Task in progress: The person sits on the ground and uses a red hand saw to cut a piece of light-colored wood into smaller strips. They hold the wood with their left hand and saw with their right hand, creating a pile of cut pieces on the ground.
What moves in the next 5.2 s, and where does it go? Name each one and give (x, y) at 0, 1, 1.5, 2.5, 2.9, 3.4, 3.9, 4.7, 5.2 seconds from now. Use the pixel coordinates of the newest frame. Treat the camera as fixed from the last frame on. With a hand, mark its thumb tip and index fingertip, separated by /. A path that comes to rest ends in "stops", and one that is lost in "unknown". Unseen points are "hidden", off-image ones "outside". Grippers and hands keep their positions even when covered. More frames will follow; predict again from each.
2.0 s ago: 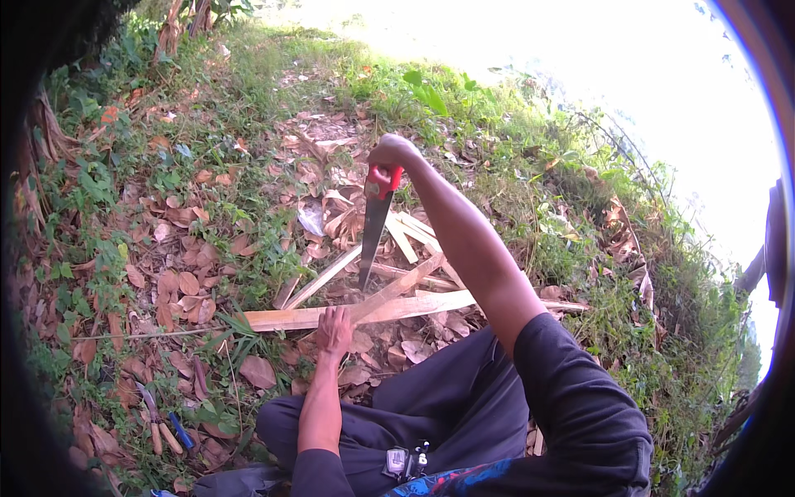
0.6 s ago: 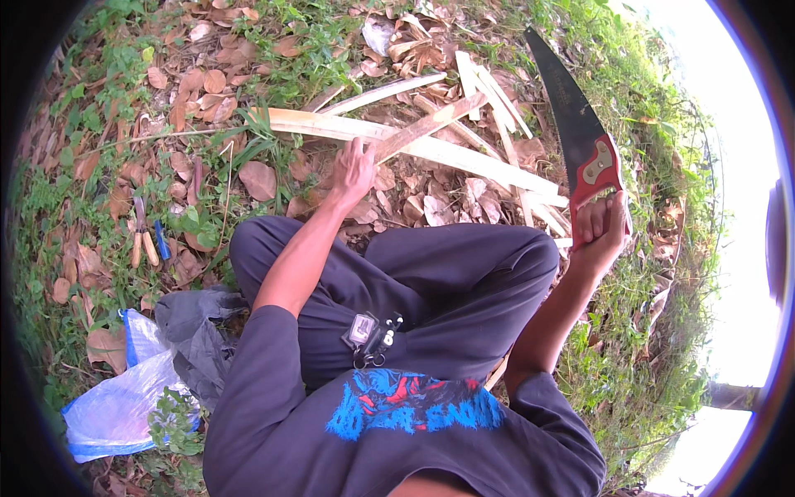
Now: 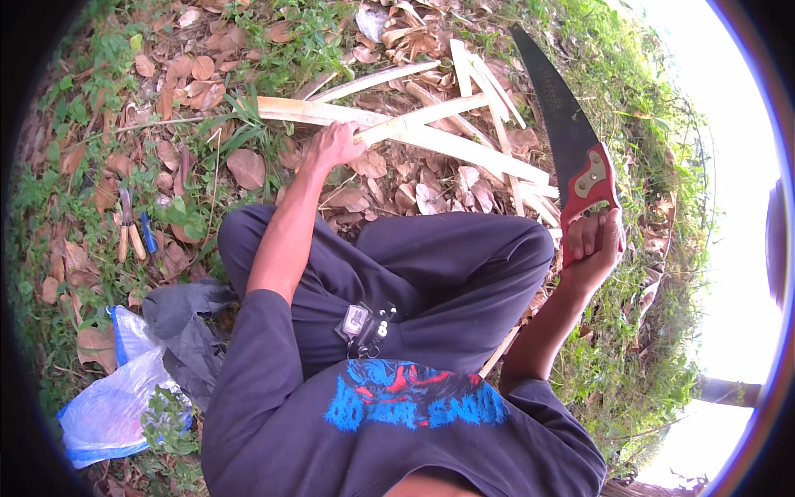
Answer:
red-handled hand saw: (575, 149) (425, 154) (423, 160) (417, 143) (417, 147) (421, 165) (431, 157) (448, 154) (485, 119)
short light-colored wood strip: (410, 121) (386, 121) (383, 122) (390, 126) (390, 128) (389, 127) (389, 120) (406, 132) (404, 120)
left hand: (363, 143)/(357, 129) (359, 139)/(352, 118) (371, 138)/(352, 121) (377, 144)/(359, 128) (377, 147)/(361, 127) (378, 146)/(363, 128) (353, 143)/(349, 118) (366, 150)/(361, 127) (377, 137)/(373, 109)
right hand: (618, 211)/(600, 221) (431, 195)/(429, 202) (431, 202)/(432, 222) (420, 181)/(423, 197) (418, 186)/(422, 200) (420, 209)/(424, 224) (439, 199)/(437, 214) (460, 187)/(457, 203) (508, 153)/(503, 175)

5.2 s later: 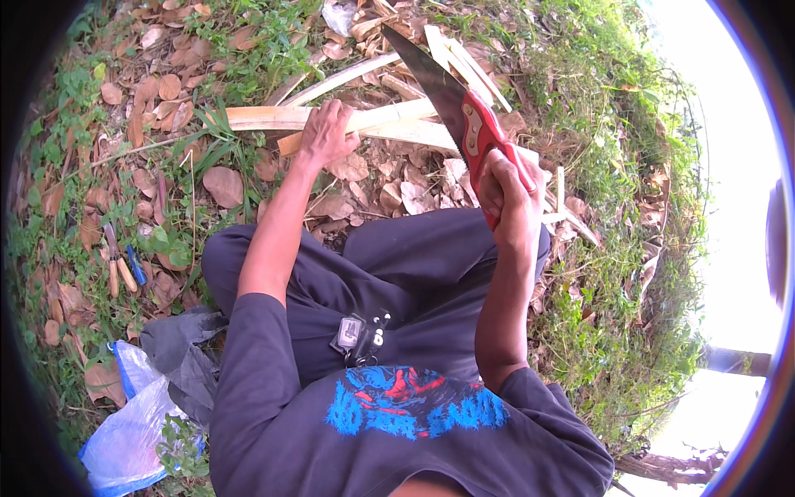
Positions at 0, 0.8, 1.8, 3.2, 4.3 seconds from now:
red-handled hand saw: (467, 116) (422, 156) (427, 159) (421, 168) (424, 159)
right hand: (495, 152)/(491, 177) (437, 206)/(436, 225) (427, 206)/(425, 210) (421, 220)/(423, 219) (420, 197)/(420, 196)

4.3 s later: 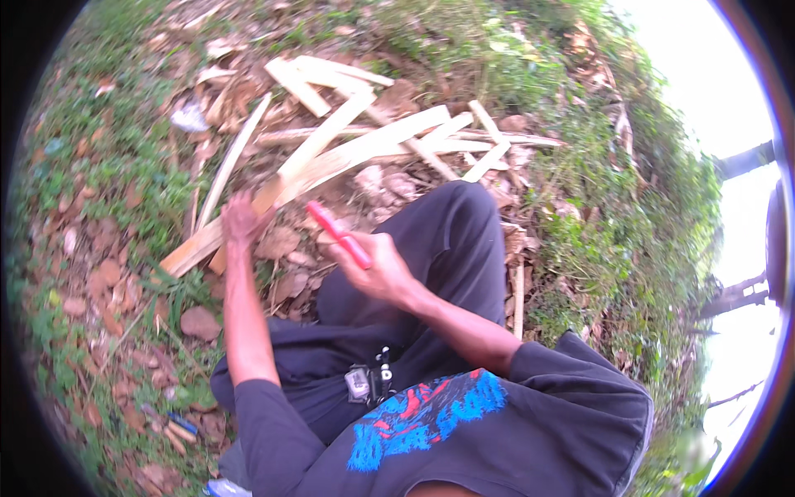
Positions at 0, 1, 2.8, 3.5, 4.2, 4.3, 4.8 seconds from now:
red-handled hand saw: (316, 211) (307, 207) (284, 145) (299, 177) (309, 204) (312, 203) (299, 198)
short light-colored wood strip: (292, 168) (286, 164) (275, 188) (285, 176) (284, 176) (284, 176) (279, 172)
right hand: (334, 250)/(337, 244) (329, 255)/(334, 249) (247, 111)/(267, 120) (321, 205)/(334, 220) (329, 240)/(335, 242) (332, 238)/(337, 240) (321, 233)/(330, 236)

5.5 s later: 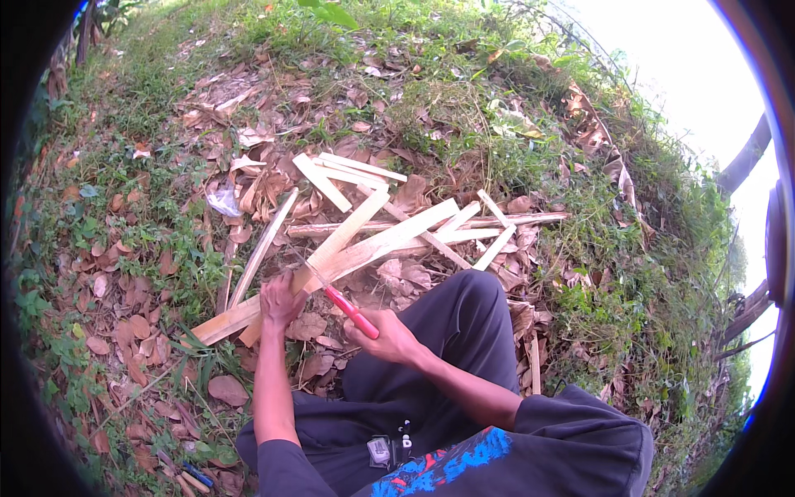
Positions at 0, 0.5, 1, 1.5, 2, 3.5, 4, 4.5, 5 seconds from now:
red-handled hand saw: (330, 292) (333, 296) (325, 284) (328, 285) (331, 302) (346, 300) (344, 305) (332, 288) (333, 299)
left hand: (304, 293)/(290, 275) (316, 297)/(290, 274) (312, 296)/(292, 279) (311, 296)/(290, 275) (310, 296)/(289, 275) (320, 288)/(297, 275) stops
right hand: (349, 328)/(357, 328) (352, 334)/(361, 334) (340, 315)/(349, 318) (344, 322)/(354, 324) (342, 331)/(349, 331) (369, 340)/(377, 346) (367, 343)/(374, 351) (358, 323)/(364, 331) (352, 335)/(363, 342)

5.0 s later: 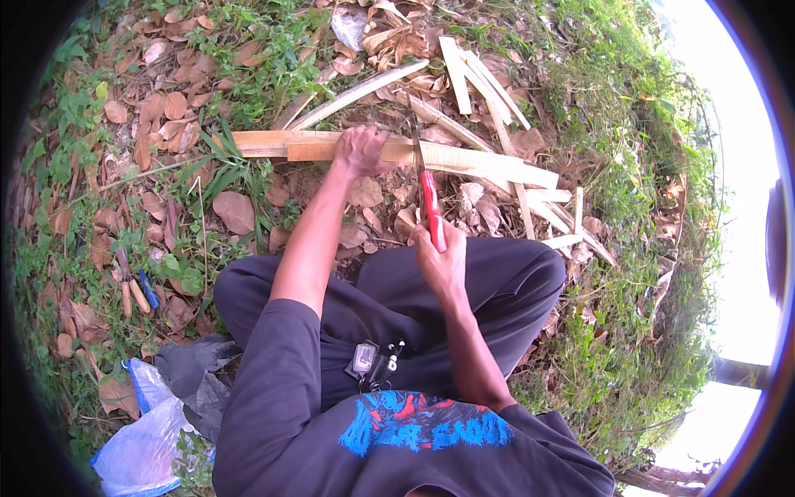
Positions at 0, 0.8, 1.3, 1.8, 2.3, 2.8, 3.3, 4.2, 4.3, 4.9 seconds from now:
red-handled hand saw: (425, 181) (432, 163) (493, 150) (469, 195) (439, 198) (446, 208) (435, 215) (431, 196) (433, 194) (439, 195)
short light-colored wood strip: (405, 153) (404, 145) (403, 143) (408, 139) (407, 137) (407, 137) (407, 137) (405, 127) stops
left hand: (396, 165)/(379, 137) (399, 156)/(379, 139) (402, 154)/(376, 140) (400, 154)/(377, 138) (397, 154)/(371, 135) (399, 154)/(371, 135) (404, 154)/(373, 133) (400, 148)/(378, 127) stops
right hand: (420, 229)/(423, 241) (429, 196)/(426, 214) (517, 172)/(502, 178) (464, 257)/(454, 256) (434, 264)/(427, 259) (446, 275)/(436, 267) (432, 284)/(427, 273) (428, 259)/(420, 257) (430, 257)/(422, 255) (442, 257)/(435, 249)

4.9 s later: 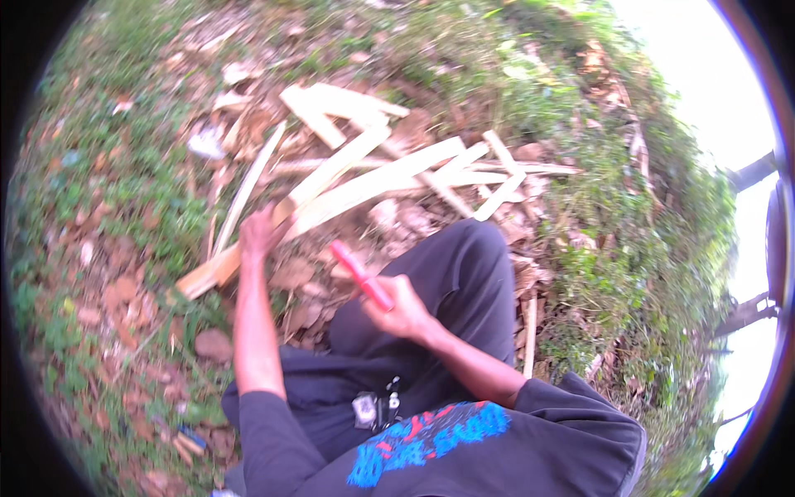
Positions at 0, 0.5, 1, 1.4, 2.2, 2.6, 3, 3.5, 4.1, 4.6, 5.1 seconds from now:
red-handled hand saw: (335, 250) (318, 228) (337, 259) (339, 262) (327, 251) (330, 254) (334, 260) (337, 253) (321, 237) (325, 239) (325, 246)
left hand: (297, 218)/(277, 205) (297, 218)/(274, 216) (298, 218)/(273, 216) (298, 219)/(272, 218) (292, 224)/(276, 209) (291, 224)/(277, 210) (298, 225)/(276, 217) stops
right hand: (369, 300)/(362, 295) (333, 275)/(348, 285) (366, 315)/(361, 311) (367, 315)/(362, 310) (353, 304)/(355, 298) (357, 307)/(355, 303) (364, 312)/(361, 308) (368, 301)/(367, 305) (352, 286)/(352, 287) stops

